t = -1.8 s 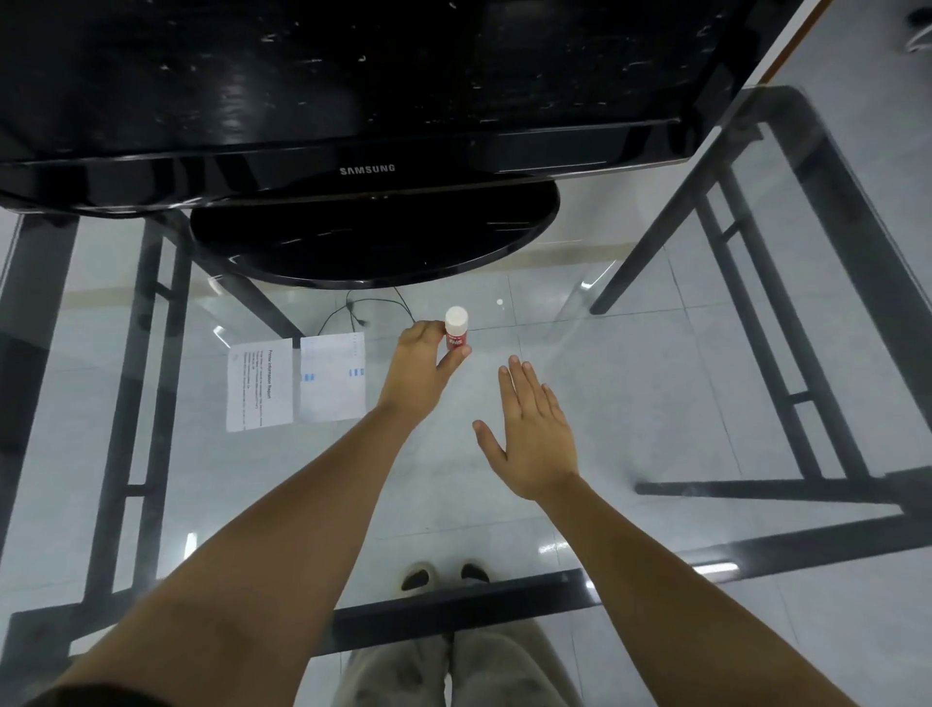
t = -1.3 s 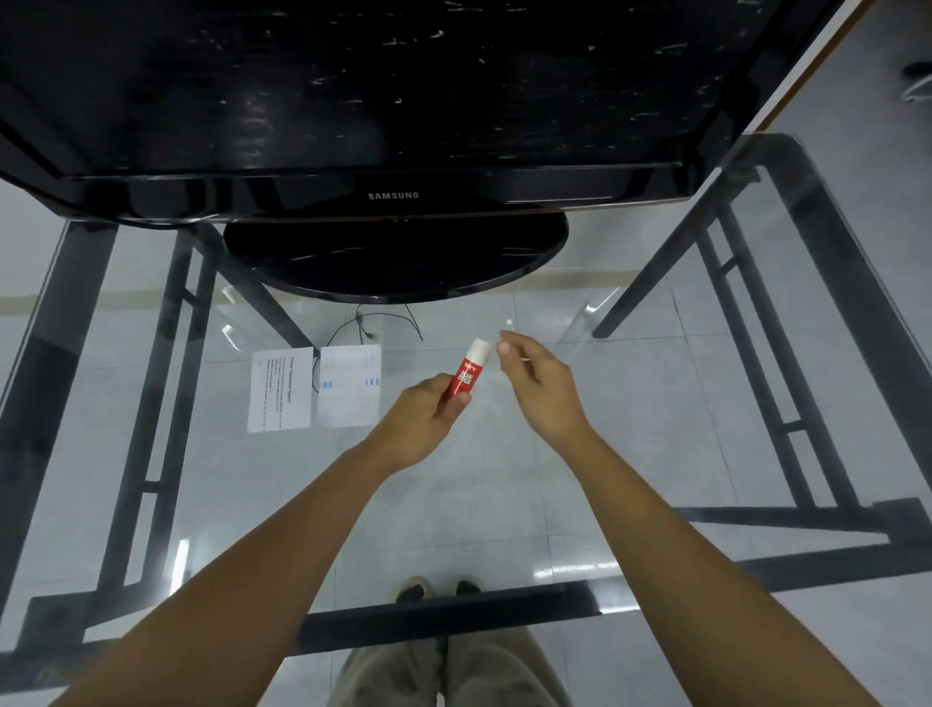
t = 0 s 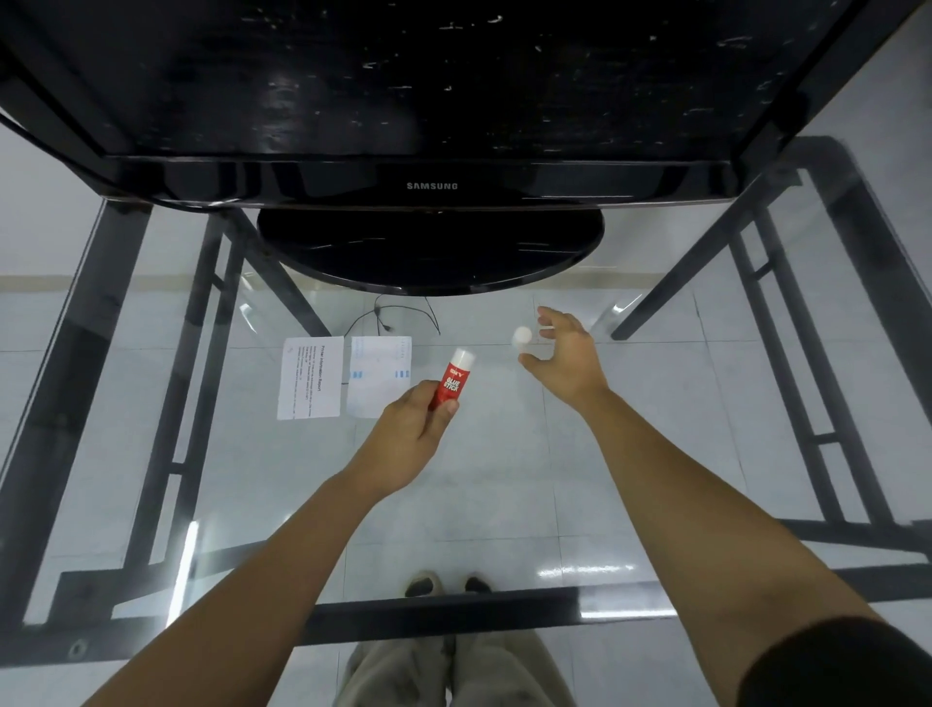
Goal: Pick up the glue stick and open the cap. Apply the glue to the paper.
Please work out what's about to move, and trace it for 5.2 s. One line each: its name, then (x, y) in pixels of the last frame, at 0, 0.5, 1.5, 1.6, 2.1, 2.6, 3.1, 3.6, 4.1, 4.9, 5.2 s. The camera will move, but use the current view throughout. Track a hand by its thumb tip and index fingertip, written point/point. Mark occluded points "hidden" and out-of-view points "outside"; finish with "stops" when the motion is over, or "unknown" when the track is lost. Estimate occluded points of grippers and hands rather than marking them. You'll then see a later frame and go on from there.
red and white glue stick: (453, 382) (475, 333) (478, 387) (482, 380) (462, 366) (464, 365) (468, 371) (477, 383) (401, 372) (268, 329) (306, 333)
white paper with blue marks: (379, 376) (379, 376) (379, 376) (379, 376) (379, 376) (379, 376) (379, 376) (379, 376) (379, 376) (377, 373) (412, 382)
left hand: (454, 398)/(450, 402) (473, 358)/(459, 349) (460, 419)/(442, 409) (448, 394)/(452, 396) (411, 370)/(436, 380) (417, 381)/(432, 376) (424, 394)/(433, 385) (436, 418)/(441, 389) (362, 407)/(377, 388) (238, 359)/(254, 348) (269, 353)/(281, 345)
right hand: (523, 355)/(540, 312) (515, 331)/(504, 327) (492, 358)/(481, 385) (490, 355)/(479, 384) (475, 342)/(460, 361) (476, 341)/(463, 357) (480, 349)/(465, 370) (483, 362)/(473, 388) (437, 349)/(433, 335) (384, 401)/(414, 357) (414, 409)/(431, 368)

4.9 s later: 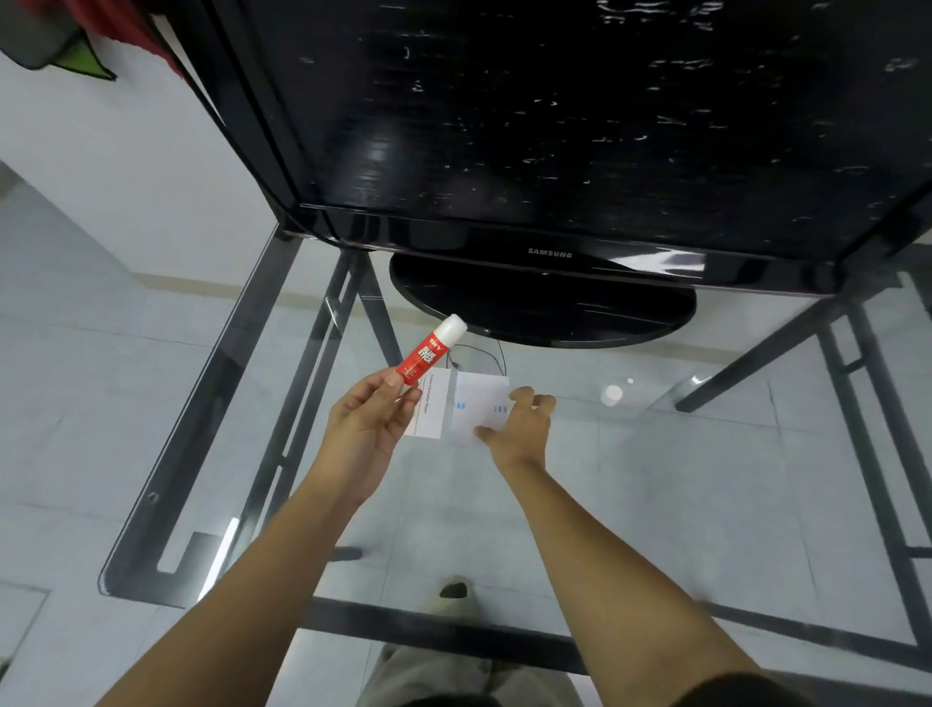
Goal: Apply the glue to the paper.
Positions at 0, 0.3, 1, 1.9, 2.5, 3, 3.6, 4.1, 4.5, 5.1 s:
red and white glue stick: (424, 357) (447, 364) (492, 425) (520, 470) (520, 474) (519, 457) (516, 417) (527, 416) (538, 459) (541, 444)
white paper with blue marks: (479, 407) (510, 419) (544, 455) (558, 457) stops
left hand: (396, 378)/(407, 370) (415, 376)/(423, 371) (476, 411)/(480, 408) (532, 485)/(528, 461) (530, 490)/(527, 466) (525, 468)/(520, 455) (526, 436)/(522, 425) (535, 437)/(528, 426) (545, 482)/(543, 469) (548, 470)/(542, 458)
right hand: (480, 432)/(511, 398) (506, 444)/(526, 410) (542, 477)/(555, 437) (541, 487)/(558, 436) stops

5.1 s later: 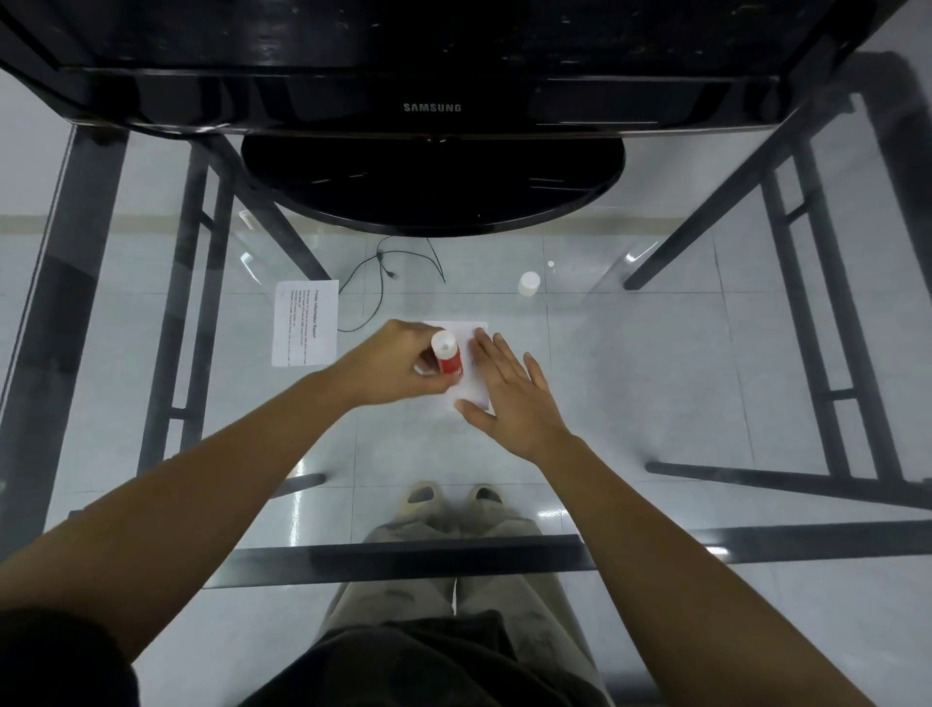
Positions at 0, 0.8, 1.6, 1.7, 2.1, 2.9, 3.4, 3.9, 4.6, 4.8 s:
red and white glue stick: (447, 353) (441, 299) (465, 305) (464, 309) (458, 377) (466, 339) (469, 357) (416, 314) (488, 249) (493, 239)
left hand: (457, 380)/(451, 368) (455, 319)/(446, 313) (476, 323)/(469, 314) (477, 335)/(470, 323) (468, 401)/(467, 379) (477, 366)/(471, 354) (477, 372)/(472, 360) (434, 336)/(417, 314) (487, 264)/(472, 246) (500, 261)/(492, 227)
right hand: (458, 398)/(475, 337) (456, 399)/(489, 337) (451, 397)/(496, 325) (453, 396)/(493, 324) (482, 398)/(498, 318) (482, 398)/(500, 318) (482, 398)/(500, 320) (485, 398)/(498, 316) (512, 367)/(538, 320) (513, 368)/(540, 320)

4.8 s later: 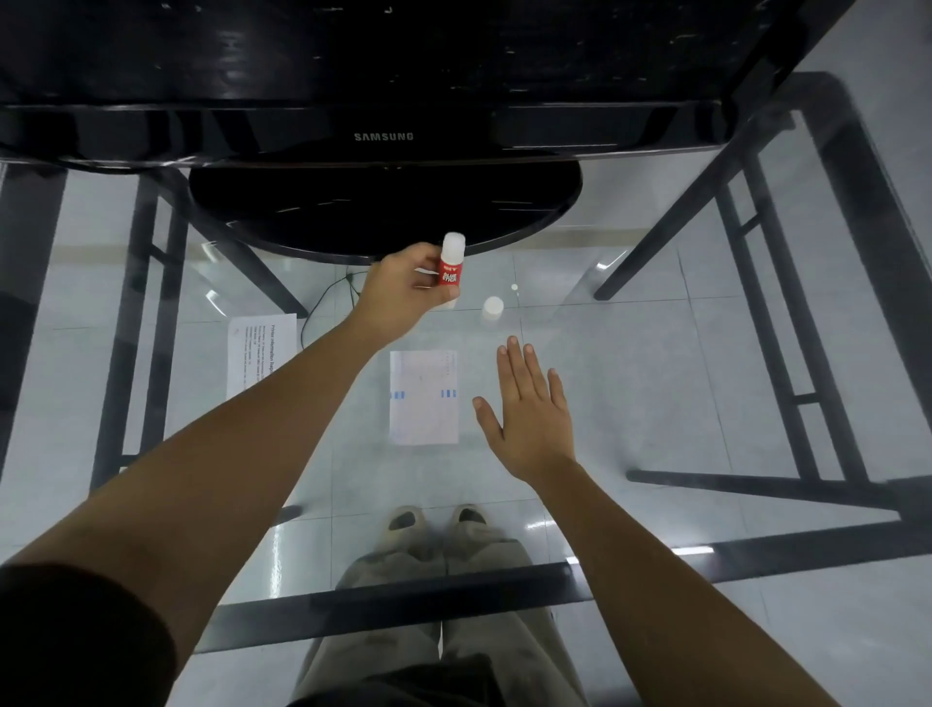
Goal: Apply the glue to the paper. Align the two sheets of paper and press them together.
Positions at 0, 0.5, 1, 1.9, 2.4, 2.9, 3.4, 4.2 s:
white paper with blue marks: (424, 396) (424, 396) (424, 396) (418, 387) (488, 365) (488, 360) (487, 359) (390, 394)
white paper with printed text: (262, 357) (262, 357) (262, 357) (297, 375) (398, 384) (397, 382) (396, 383) (350, 430)
left hand: (460, 289)/(451, 254) (469, 298)/(460, 268) (382, 341)/(380, 298) (292, 423)/(296, 399) (396, 421)/(397, 400) (407, 407)/(388, 376) (408, 407)/(376, 376) (403, 325)/(395, 353)
right hand: (480, 396)/(506, 345) (480, 396)/(505, 344) (468, 394)/(500, 349) (439, 415)/(470, 378) (494, 402)/(493, 412) (493, 397)/(492, 405) (493, 397)/(494, 408) (419, 399)/(419, 362)

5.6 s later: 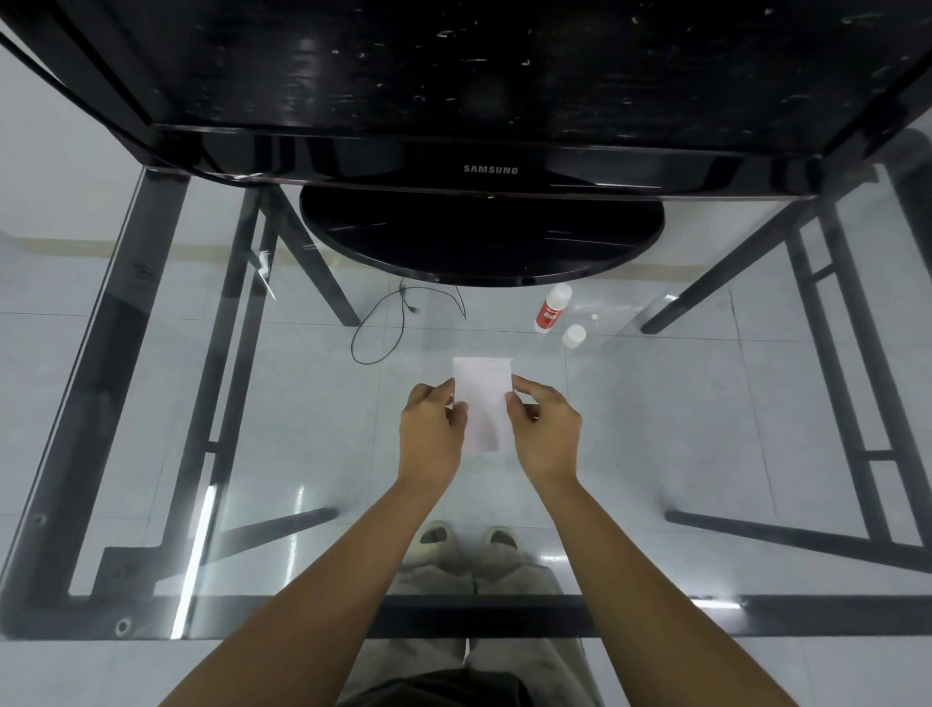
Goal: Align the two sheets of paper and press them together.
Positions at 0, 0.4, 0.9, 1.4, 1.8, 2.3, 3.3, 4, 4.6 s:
left hand: (454, 399)/(454, 380) (451, 395)/(445, 367) (455, 390)/(446, 367) (455, 391)/(446, 367) (454, 391)/(447, 367) (452, 391)/(447, 368) (454, 387)/(444, 366) (456, 419)/(446, 387) (485, 424)/(460, 373)
right hand: (511, 393)/(515, 377) (512, 392)/(519, 372) (513, 390)/(516, 370) (514, 389)/(516, 370) (513, 388)/(517, 372) (514, 388)/(516, 372) (518, 386)/(514, 367) (494, 401)/(493, 355) (499, 398)/(501, 350)

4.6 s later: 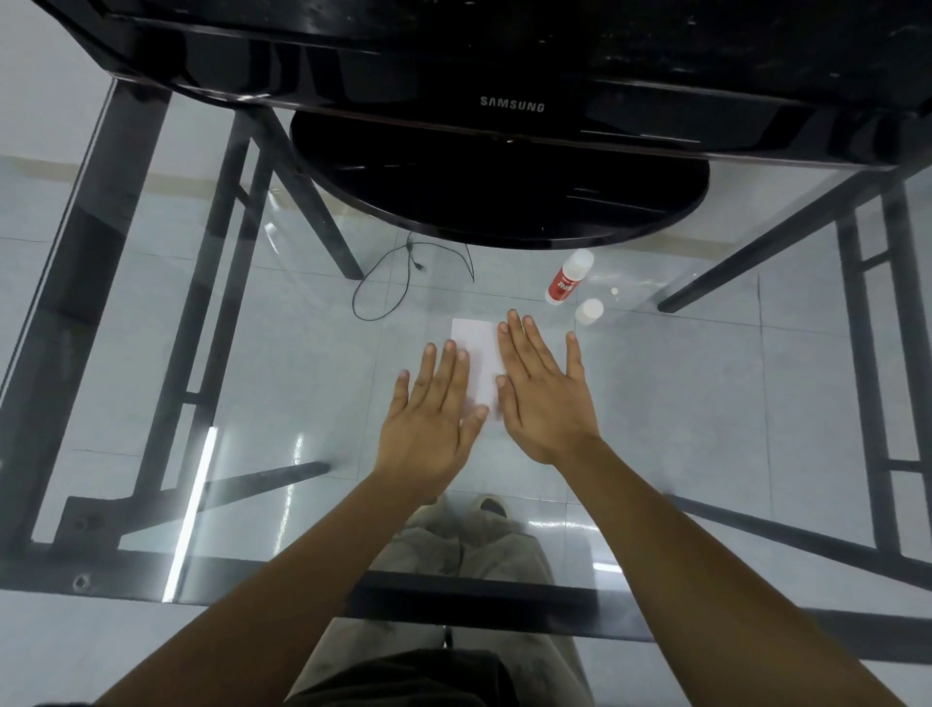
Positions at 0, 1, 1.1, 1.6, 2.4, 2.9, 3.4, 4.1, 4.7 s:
left hand: (481, 403)/(457, 343) (462, 444)/(447, 380) (474, 439)/(456, 376) (468, 393)/(463, 333) (462, 364)/(452, 314) stops
right hand: (498, 374)/(506, 321) (496, 372)/(505, 320) (496, 373)/(505, 320) (498, 372)/(506, 320) (539, 368)/(563, 320) (495, 402)/(501, 349) (500, 377)/(505, 324) (514, 382)/(535, 331) (508, 384)/(520, 333)

